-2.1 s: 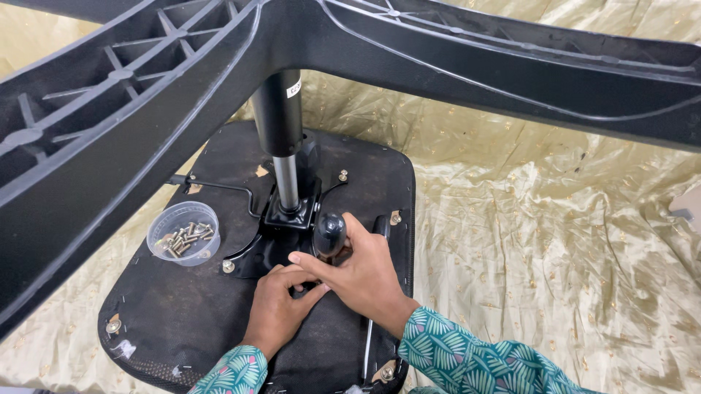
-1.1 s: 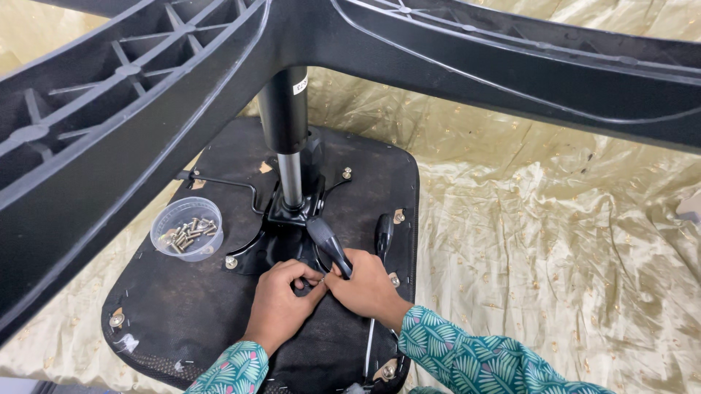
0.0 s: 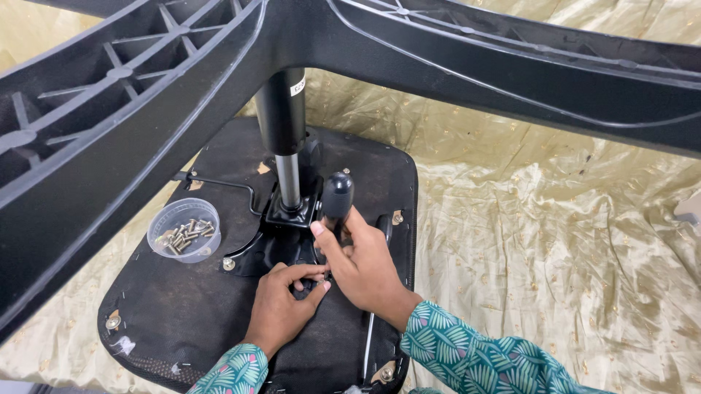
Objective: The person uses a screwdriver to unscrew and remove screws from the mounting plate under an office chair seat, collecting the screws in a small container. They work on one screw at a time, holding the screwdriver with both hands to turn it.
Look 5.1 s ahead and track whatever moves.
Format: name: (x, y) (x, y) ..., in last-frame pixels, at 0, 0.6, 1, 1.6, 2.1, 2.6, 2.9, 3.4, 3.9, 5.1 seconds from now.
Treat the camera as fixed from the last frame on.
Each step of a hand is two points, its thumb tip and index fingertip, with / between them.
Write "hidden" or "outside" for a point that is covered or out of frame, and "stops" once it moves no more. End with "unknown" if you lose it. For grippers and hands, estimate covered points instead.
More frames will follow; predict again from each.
black-handled screwdriver: (334, 214) (330, 227) (328, 239) (334, 225) (333, 249) (333, 251) (334, 251) (329, 240) (320, 216) (325, 244)
right hand: (318, 227)/(320, 226) (314, 245)/(317, 239) (307, 256)/(317, 246) (324, 236)/(335, 245) (327, 279)/(340, 276) (330, 278)/(341, 276) (332, 277)/(341, 277) (330, 254)/(330, 264) (307, 238)/(324, 242) (308, 260)/(311, 247)

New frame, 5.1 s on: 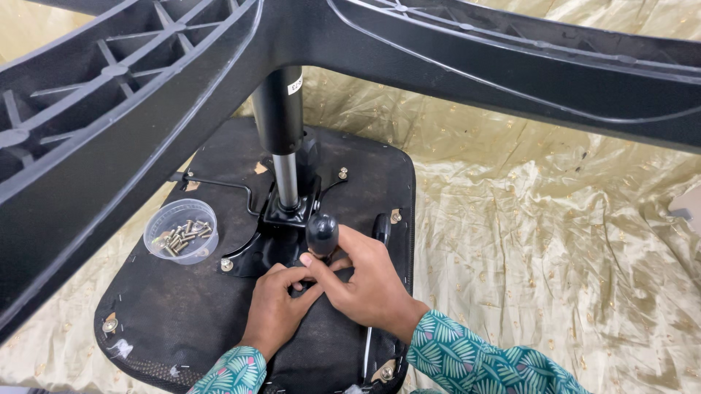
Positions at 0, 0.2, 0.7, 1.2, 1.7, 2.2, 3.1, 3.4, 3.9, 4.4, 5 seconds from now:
black-handled screwdriver: (322, 244) (314, 251) (323, 248) (329, 221) (332, 246) (331, 248) (332, 248) (331, 250) (326, 221) (322, 233) (331, 245)
right hand: (305, 260)/(308, 247) (300, 268)/(307, 256) (296, 265)/(313, 256) (317, 237)/(338, 250) (324, 278)/(340, 276) (330, 276)/(341, 277) (330, 278)/(341, 279) (327, 270)/(331, 279) (313, 234)/(317, 236) (306, 253)/(312, 250) (311, 265)/(316, 246)

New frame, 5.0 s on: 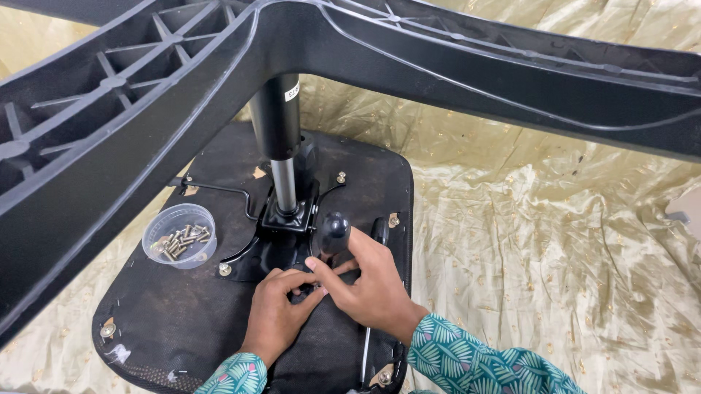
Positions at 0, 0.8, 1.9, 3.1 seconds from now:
black-handled screwdriver: (331, 243) (316, 239) (328, 256) (434, 231)
left hand: (325, 293)/(320, 279) (324, 292)/(318, 280) (323, 291)/(323, 272) (396, 284)/(398, 268)
right hand: (312, 263)/(317, 245) (305, 261)/(314, 254) (320, 281)/(336, 283) (416, 241)/(413, 230)

